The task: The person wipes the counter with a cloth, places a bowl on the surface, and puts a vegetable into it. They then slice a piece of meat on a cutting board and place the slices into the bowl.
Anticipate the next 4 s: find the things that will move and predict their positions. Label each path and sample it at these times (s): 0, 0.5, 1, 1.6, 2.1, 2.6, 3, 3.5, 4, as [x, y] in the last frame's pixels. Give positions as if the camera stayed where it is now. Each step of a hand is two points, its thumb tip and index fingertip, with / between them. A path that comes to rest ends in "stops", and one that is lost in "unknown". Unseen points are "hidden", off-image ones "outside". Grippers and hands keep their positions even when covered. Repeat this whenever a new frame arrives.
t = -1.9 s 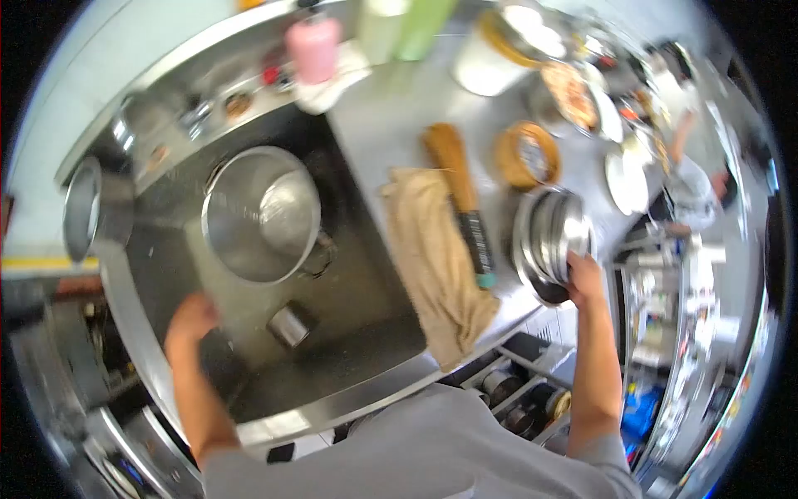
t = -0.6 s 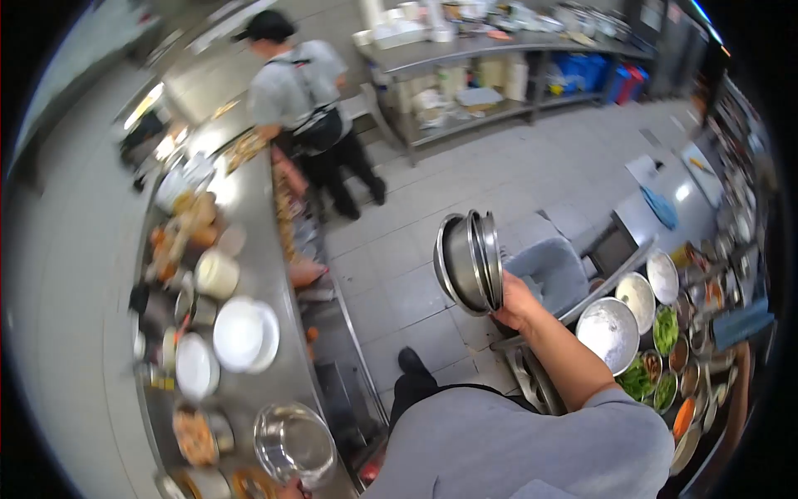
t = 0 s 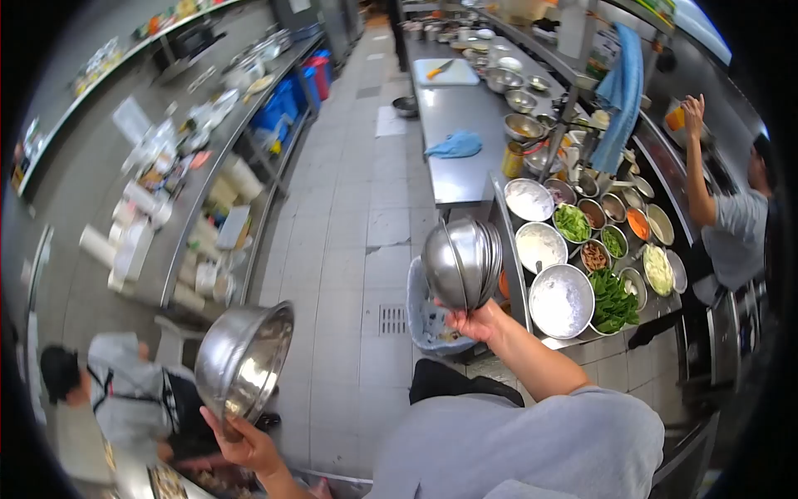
large steel mixing bowl: [244, 363] [242, 226] [254, 222] [363, 70] hidden hidden hidden hidden hidden
stack of small steel bowls: [461, 263] [418, 223] [420, 170] [434, 153] [454, 131] [449, 122] [445, 115] [434, 101] [446, 100]
small steel bowl: [493, 261] [436, 229] [433, 176] [445, 160] [461, 134] [455, 125] [451, 118] [437, 103] [450, 102]
left hand: [230, 416]/[210, 403] [228, 246]/[216, 235] [251, 222]/[256, 226] [344, 72]/[342, 72] outside unknown
right hand: [453, 285]/[443, 286] [425, 234]/[418, 235] [416, 172]/[413, 172] [430, 149]/[435, 152] [459, 129]/[466, 138] unknown

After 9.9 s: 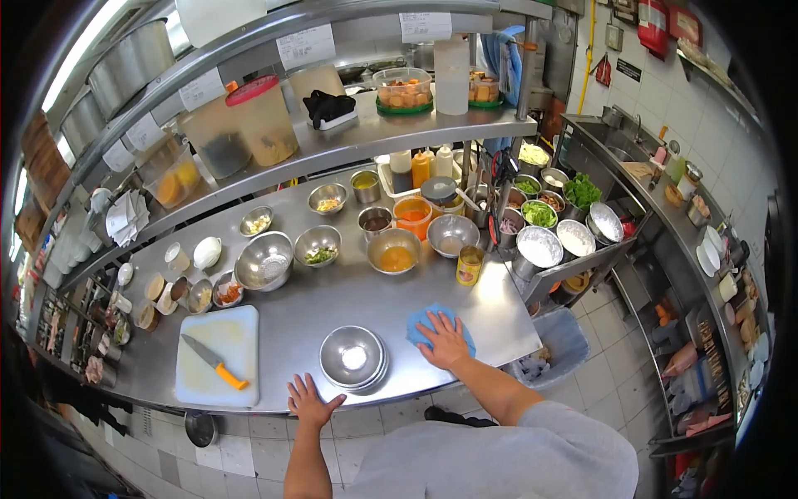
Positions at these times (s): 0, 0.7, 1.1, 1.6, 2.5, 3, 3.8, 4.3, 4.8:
stack of small steel bowls: [354, 361] [354, 361] [354, 361] [354, 361] [354, 361] [361, 360] [385, 350] stops
small steel bowl: [352, 356] [352, 356] [352, 356] [352, 356] [352, 356] [353, 355] [386, 341] stops
blue cloth: [440, 331] [440, 331] [440, 331] [441, 326] [488, 319] stops

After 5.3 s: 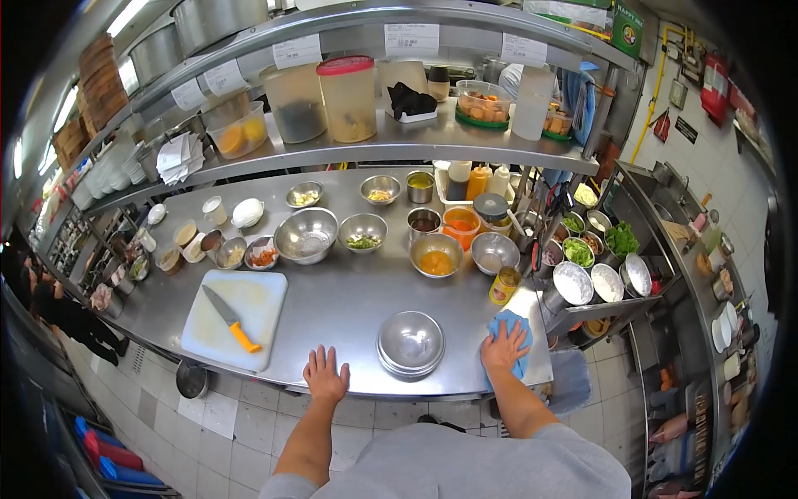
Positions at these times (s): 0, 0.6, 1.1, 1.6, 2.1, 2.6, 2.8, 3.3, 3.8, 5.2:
small steel bowl: [410, 339] [410, 339] [420, 341] [415, 337] [290, 422] [317, 429] [322, 427] [333, 416] [388, 360] [426, 323]
small steel bowl: hidden hidden hidden hidden [424, 342] [425, 334] [425, 327] [516, 338] [525, 365] [478, 340]
left hand: [346, 365]/[330, 347] [388, 333]/[373, 327] [394, 339]/[388, 336] [383, 337]/[380, 320] [295, 433]/[292, 425] [316, 446]/[315, 440] [320, 442]/[319, 436] [326, 432]/[328, 428] [368, 376]/[372, 370] [468, 347]/[461, 343]
right hand: [491, 337]/[504, 320] [492, 336]/[505, 320] [492, 335]/[504, 318] [491, 334]/[504, 317] [469, 344]/[485, 322] [409, 367]/[418, 363] [417, 363]/[425, 356] [503, 355]/[505, 354] [506, 391]/[509, 383] [619, 247]/[620, 241]

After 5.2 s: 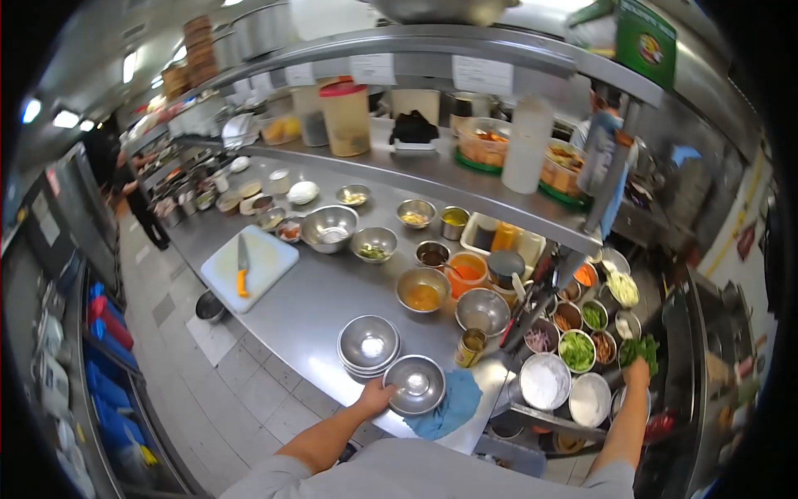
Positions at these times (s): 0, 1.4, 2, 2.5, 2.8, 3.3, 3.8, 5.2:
small steel bowl: [414, 385] [451, 378] [291, 332] [312, 332] stops
leafy green vegetable stalk: [640, 352] [482, 361] [316, 350] [331, 320] stops
left hand: [393, 384]/[394, 378] [430, 380]/[430, 373] [284, 345]/[278, 339] [298, 357]/[296, 360] [278, 426]/[273, 429] [290, 476]/[284, 470] [291, 449]/[279, 448] [191, 451]/[196, 453]
right hand: [630, 365]/[635, 358] [527, 352]/[537, 340] [526, 376]/[534, 368] [623, 312]/[629, 309] [626, 315]/[635, 314] [618, 327]/[630, 308] [616, 318]/[623, 306] [261, 405]/[265, 385]

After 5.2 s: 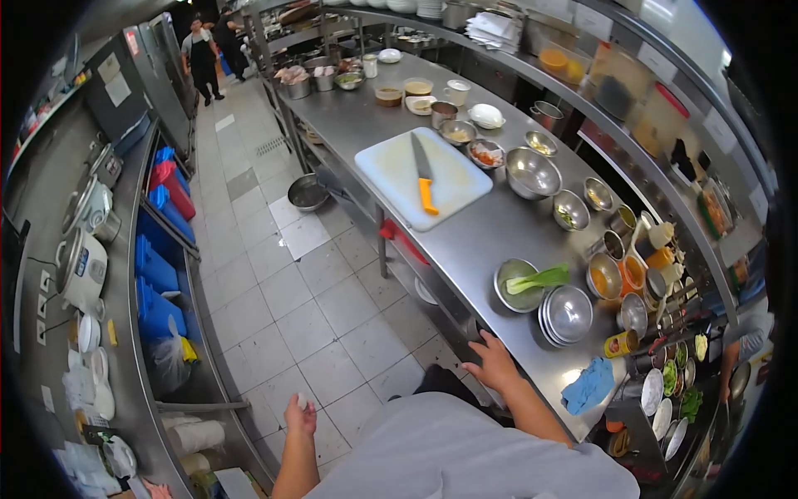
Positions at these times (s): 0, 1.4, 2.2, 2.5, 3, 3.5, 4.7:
orange-handled knife: [423, 172] [434, 190] [427, 205] [429, 208] [436, 203] [427, 203] [457, 230]
small white piece of food: [302, 399] [397, 178] [423, 181] [424, 183] [426, 181] [425, 181] hidden
left hand: [296, 389]/[302, 390] [393, 182]/[400, 175] [423, 185]/[427, 179] [425, 183]/[427, 178] [423, 180]/[426, 175] [423, 181]/[426, 175] [429, 190]/[444, 180]
right hand: [463, 363]/[470, 339] [433, 211]/[442, 212] [411, 232]/[425, 232] [415, 235]/[428, 235] [423, 237]/[435, 218] [419, 241]/[429, 221] [437, 257]/[456, 251]

